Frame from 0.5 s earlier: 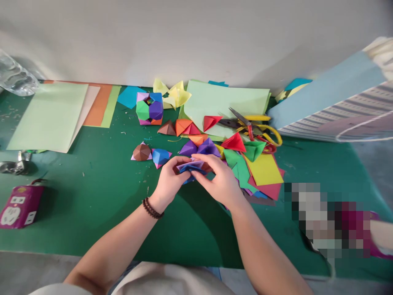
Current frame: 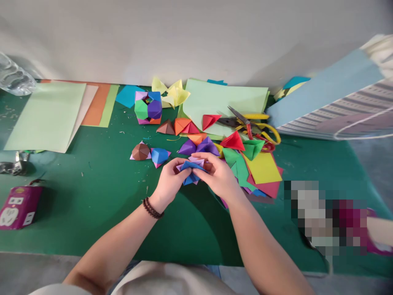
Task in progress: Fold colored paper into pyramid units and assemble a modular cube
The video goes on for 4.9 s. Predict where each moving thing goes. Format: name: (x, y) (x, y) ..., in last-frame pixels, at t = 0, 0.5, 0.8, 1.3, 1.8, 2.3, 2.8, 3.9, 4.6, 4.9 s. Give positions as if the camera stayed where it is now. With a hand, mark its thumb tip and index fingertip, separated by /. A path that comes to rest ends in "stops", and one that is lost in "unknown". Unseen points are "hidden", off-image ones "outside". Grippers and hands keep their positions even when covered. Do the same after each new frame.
blue and lilac folded paper unit: (191, 169) (190, 170) (190, 169) (189, 169) (190, 171) (192, 170) (193, 171) (194, 168) (196, 158) (197, 160)
left hand: (192, 169)/(191, 164) (188, 172)/(191, 166) (187, 171)/(191, 164) (188, 169)/(190, 165) (179, 174)/(194, 169) (186, 169)/(191, 168) (190, 168)/(190, 169) (192, 167)/(194, 160) (190, 162)/(191, 151) (194, 168)/(193, 156)
right hand: (193, 169)/(191, 157) (192, 171)/(189, 160) (191, 169)/(189, 158) (192, 170)/(188, 161) (197, 170)/(187, 159) (193, 170)/(190, 156) (195, 170)/(198, 170) (198, 163)/(198, 161) (205, 157)/(209, 155) (203, 161)/(204, 153)

